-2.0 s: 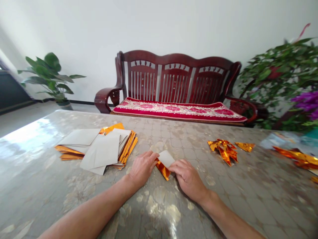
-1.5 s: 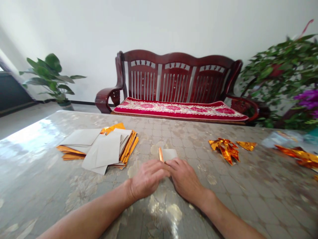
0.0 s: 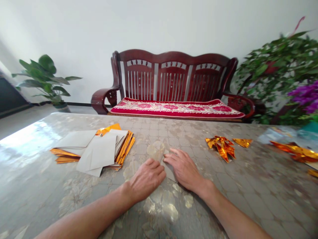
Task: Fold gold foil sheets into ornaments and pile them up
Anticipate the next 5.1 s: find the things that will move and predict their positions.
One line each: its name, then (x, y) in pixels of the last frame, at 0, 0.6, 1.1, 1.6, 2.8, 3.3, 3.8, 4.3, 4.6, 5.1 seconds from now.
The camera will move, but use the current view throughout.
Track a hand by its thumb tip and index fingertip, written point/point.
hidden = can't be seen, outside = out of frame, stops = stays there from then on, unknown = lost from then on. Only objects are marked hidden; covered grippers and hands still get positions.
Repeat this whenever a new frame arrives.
gold foil sheet with grey backing: (167, 169) (166, 170) (166, 164) (168, 163) (165, 162) (165, 162) (168, 164) stops
left hand: (163, 178)/(161, 178) (159, 171)/(161, 170) (159, 173)/(162, 168) (162, 163)/(159, 167) (159, 159)/(154, 162) (157, 159)/(153, 160) (162, 167)/(162, 166) (162, 171)/(167, 165) stops
right hand: (173, 163)/(163, 161) (171, 178)/(168, 164) (176, 170)/(171, 170) (177, 164)/(176, 168) (177, 163)/(177, 166) (177, 162)/(177, 166) (177, 163)/(178, 165) (177, 163)/(179, 163) (177, 163)/(179, 163) (179, 162)/(180, 166)

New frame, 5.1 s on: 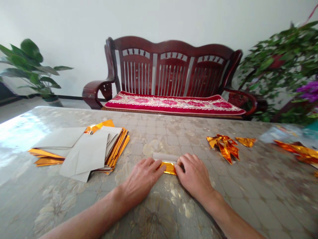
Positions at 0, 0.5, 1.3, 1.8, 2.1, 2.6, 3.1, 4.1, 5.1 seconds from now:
gold foil sheet with grey backing: (168, 165) (164, 164) (166, 164) (170, 162) (168, 162) (169, 162) (168, 162) (164, 162) (162, 157)
left hand: (158, 175)/(167, 169) (165, 189)/(168, 169) (158, 191)/(161, 168) (161, 190)/(167, 174) (161, 178)/(167, 172) (160, 168)/(162, 169) (160, 169)/(162, 168) (159, 167)/(157, 171) (154, 162)/(156, 166)
right hand: (178, 164)/(180, 168) (174, 175)/(166, 167) (174, 185)/(173, 164) (184, 167)/(189, 152) (170, 172)/(166, 168) (171, 170)/(169, 173) (170, 169)/(170, 173) (167, 168)/(166, 170) (163, 161)/(166, 165)

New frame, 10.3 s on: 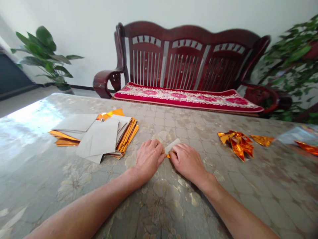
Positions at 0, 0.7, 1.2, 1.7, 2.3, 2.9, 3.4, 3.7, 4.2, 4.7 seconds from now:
gold foil sheet with grey backing: (169, 149) (172, 150) (172, 150) (173, 150) (173, 149) (173, 149) (173, 150) (174, 151) (173, 154) (176, 154)
left hand: (164, 154)/(161, 153) (166, 155)/(163, 158) (167, 155)/(167, 154) (166, 159)/(168, 157) (164, 161)/(168, 158) (168, 164)/(174, 161) (170, 169)/(171, 169) (170, 171)/(172, 170) (167, 175)/(172, 174) (176, 165)/(175, 160)
right hand: (173, 151)/(174, 157) (176, 156)/(181, 159) (176, 153)/(180, 159) (179, 154)/(182, 159) (178, 155)/(177, 154) (176, 155)/(175, 156) (177, 154)/(176, 155) (177, 153)/(179, 154) (176, 155)/(176, 158) (180, 154)/(177, 157)

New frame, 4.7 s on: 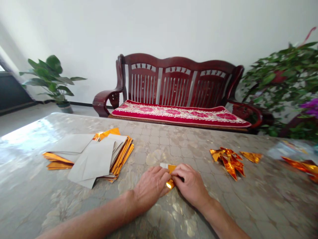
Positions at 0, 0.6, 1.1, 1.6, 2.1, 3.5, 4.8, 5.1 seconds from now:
gold foil sheet with grey backing: (170, 175) (171, 176) (171, 177) (169, 178) (169, 180) (168, 180) (169, 182) (169, 182)
right hand: (174, 175)/(171, 178) (177, 168)/(176, 167) (173, 168)/(172, 170) (173, 169)/(169, 171) (170, 172)/(169, 174) (171, 171)/(168, 172) (172, 172)/(167, 172) (171, 173)/(167, 175)

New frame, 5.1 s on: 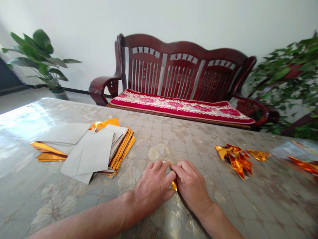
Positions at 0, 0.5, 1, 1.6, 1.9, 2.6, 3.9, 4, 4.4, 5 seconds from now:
gold foil sheet with grey backing: (173, 179) (173, 180) (173, 181) (174, 178) (175, 179) (176, 179) (173, 173) stops
left hand: (171, 186)/(173, 176) (172, 186)/(173, 177) (172, 186)/(172, 175) (172, 187)/(172, 174) (174, 188)/(174, 170) (175, 187)/(174, 171) (168, 180)/(173, 172) (168, 179)/(173, 173) (170, 172)/(169, 174) (168, 169)/(166, 167)
right hand: (176, 170)/(172, 172) (176, 173)/(170, 173) (175, 172)/(171, 171) (180, 173)/(171, 165) (183, 172)/(172, 169) (178, 170)/(177, 160) (186, 183)/(172, 169) (185, 181)/(172, 167) (180, 175)/(177, 179) (182, 173)/(182, 169)

